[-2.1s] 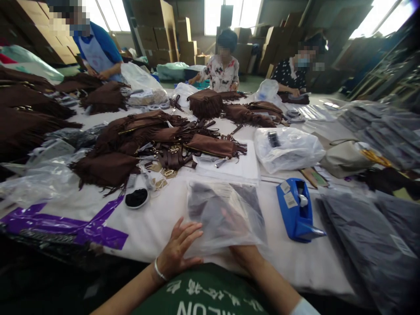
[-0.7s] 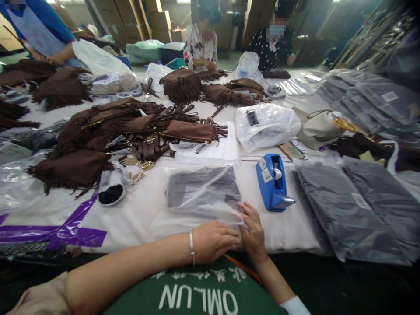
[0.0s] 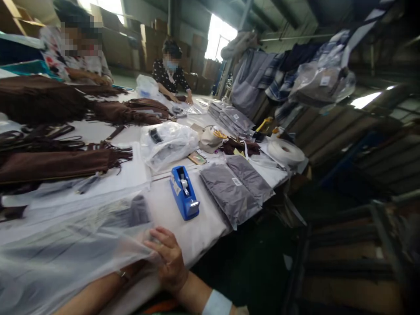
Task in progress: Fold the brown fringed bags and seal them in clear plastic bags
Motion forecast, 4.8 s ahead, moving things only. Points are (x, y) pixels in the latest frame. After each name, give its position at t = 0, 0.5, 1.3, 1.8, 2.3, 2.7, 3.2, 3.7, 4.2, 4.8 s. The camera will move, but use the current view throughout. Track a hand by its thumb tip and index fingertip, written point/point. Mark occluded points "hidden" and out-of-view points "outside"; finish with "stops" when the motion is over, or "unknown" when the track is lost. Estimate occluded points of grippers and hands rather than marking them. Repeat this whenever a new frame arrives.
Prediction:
fringed bag packed in clear plastic: (75, 238) (86, 256) (86, 258) (81, 265) (80, 285) (77, 285) (79, 282) (75, 283) (77, 284) (66, 294)
strip of clear tape: hidden hidden hidden hidden hidden hidden hidden (188, 200) (187, 218) (100, 245)
left hand: (151, 250)/(156, 230) (125, 305)/(143, 282) outside outside outside/(12, 310) (52, 296)/(46, 301) (52, 294)/(48, 300) (51, 295)/(48, 299) (48, 299)/(44, 303) (44, 302)/(43, 305)
right hand: (152, 258)/(145, 245) (168, 260)/(151, 247) (164, 270)/(133, 280) (152, 259)/(145, 257) (136, 257)/(144, 260) (182, 221)/(184, 222) (195, 210)/(193, 209) (191, 204)/(195, 192) (180, 229)/(190, 206) (106, 245)/(98, 224)

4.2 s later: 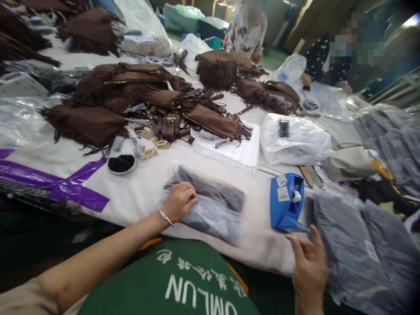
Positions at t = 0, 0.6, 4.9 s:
strip of clear tape: (300, 232) (223, 190) hidden
left hand: (197, 199)/(195, 199) (196, 199)/(195, 200) (97, 11)/(110, 16)
right hand: (288, 235)/(308, 224) (225, 193)/(228, 175) (214, 182)/(211, 173)

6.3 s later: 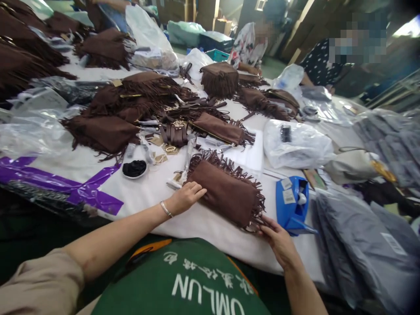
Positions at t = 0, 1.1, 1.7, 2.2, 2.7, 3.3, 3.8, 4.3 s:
brown fringed bag: (225, 192) (219, 204) (219, 204) (223, 204) (225, 204) (233, 205) (231, 203) (228, 202)
left hand: (199, 196)/(206, 192) (161, 203)/(164, 194) (167, 202)/(173, 201) (173, 195)/(181, 191) (154, 213)/(152, 210) (199, 222)/(198, 227) (189, 221)/(189, 220) unknown
right hand: (261, 225)/(261, 216) (202, 220)/(194, 210) (199, 219)/(192, 209) (174, 237)/(177, 229) (194, 221)/(184, 203) (198, 217)/(192, 204) (208, 220)/(191, 206) (207, 220)/(193, 208)

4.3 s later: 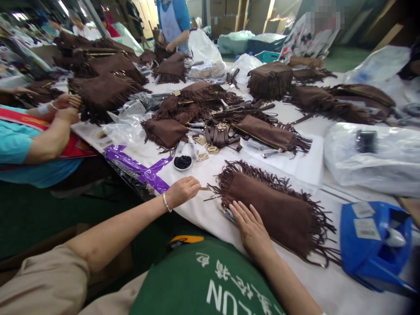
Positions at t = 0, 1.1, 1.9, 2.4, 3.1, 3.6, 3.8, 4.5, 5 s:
brown fringed bag: (271, 210) (269, 212) (269, 214) (268, 213) (272, 209) (275, 214) (272, 214) (259, 216) (260, 210)
right hand: (244, 222)/(231, 206) (248, 222)/(242, 208) (243, 230)/(231, 216) (287, 220)/(287, 205) (339, 275)/(300, 254) (378, 247)/(330, 212) (327, 229)/(316, 207) (322, 215)/(306, 213) (288, 183)/(276, 188)

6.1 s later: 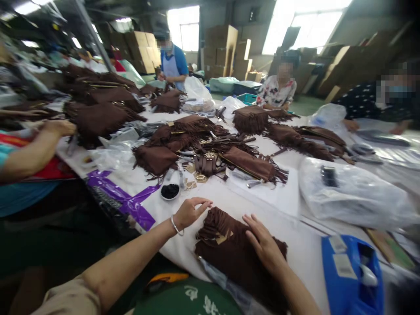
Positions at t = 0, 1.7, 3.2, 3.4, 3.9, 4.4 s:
brown fringed bag: (240, 254) (249, 229) (241, 253) (240, 257) (237, 266) (259, 290)
clear plastic bag: hidden (281, 183) (253, 209) (246, 223) (240, 251) (257, 261)
left hand: (208, 203)/(211, 204) (282, 161)/(277, 161) (222, 204)/(221, 207) (214, 210)/(215, 215) (194, 253)/(196, 253) (203, 225)/(201, 207)
right hand: (247, 233)/(244, 218) (244, 234)/(246, 219) (294, 249)/(282, 240) (290, 254)/(282, 244) unknown

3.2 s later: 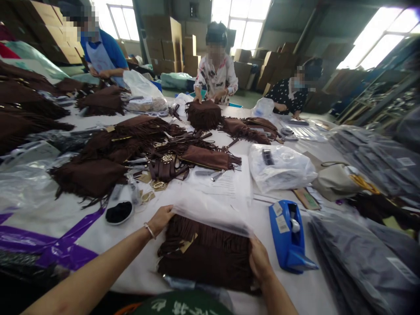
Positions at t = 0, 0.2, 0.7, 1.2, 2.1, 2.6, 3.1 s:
brown fringed bag: (207, 254) (206, 259) (205, 268) (218, 290) (215, 231) (214, 232) (215, 225)
clear plastic bag: (213, 206) (209, 222) (207, 251) (215, 260) (210, 245) (213, 241) (214, 236)
left hand: (182, 211)/(183, 213) (174, 220)/(177, 224) (156, 278)/(160, 275) (153, 247)/(153, 224) (149, 273)/(159, 262) (204, 288)/(218, 269) (200, 280)/(208, 270)

